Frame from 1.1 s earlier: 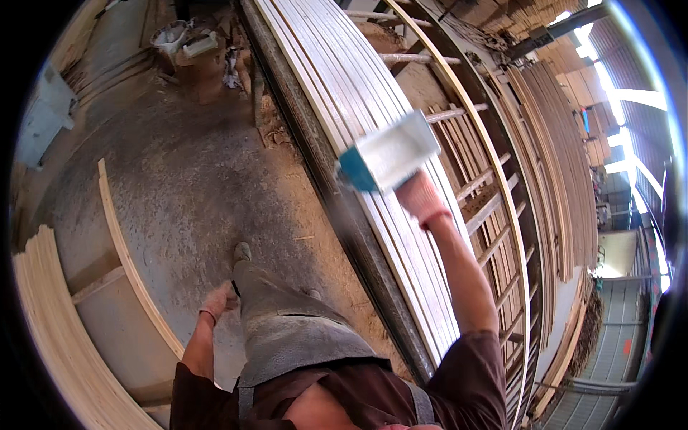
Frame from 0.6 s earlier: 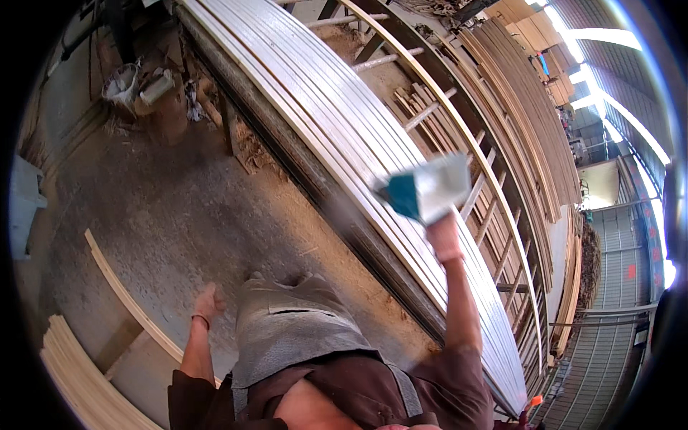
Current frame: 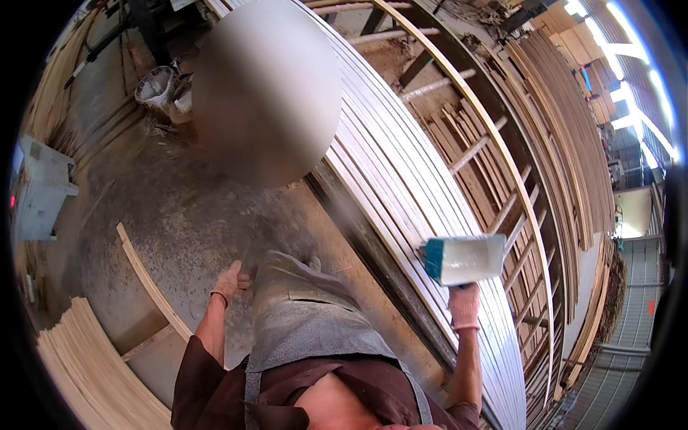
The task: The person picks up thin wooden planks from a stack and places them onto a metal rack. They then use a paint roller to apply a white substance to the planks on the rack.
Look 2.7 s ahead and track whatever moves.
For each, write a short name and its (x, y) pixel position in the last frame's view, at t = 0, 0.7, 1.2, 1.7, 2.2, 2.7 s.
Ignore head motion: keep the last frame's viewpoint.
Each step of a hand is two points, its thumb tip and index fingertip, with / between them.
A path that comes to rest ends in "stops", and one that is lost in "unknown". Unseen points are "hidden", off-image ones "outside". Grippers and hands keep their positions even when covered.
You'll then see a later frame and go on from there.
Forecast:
teal and white glue applicator: (463, 260) (319, 13) (196, 68) (198, 86) (190, 90) (190, 90)
left hand: (239, 262)/(244, 271) (170, 242)/(180, 248) (157, 228)/(170, 240) (171, 258)/(185, 273) (137, 215)/(147, 231) (172, 140)/(177, 155)
right hand: (451, 280)/(454, 281) (337, 53)/(342, 61) (207, 90)/(211, 87) (206, 104)/(215, 103) (205, 106)/(221, 104) (243, 134)/(251, 144)

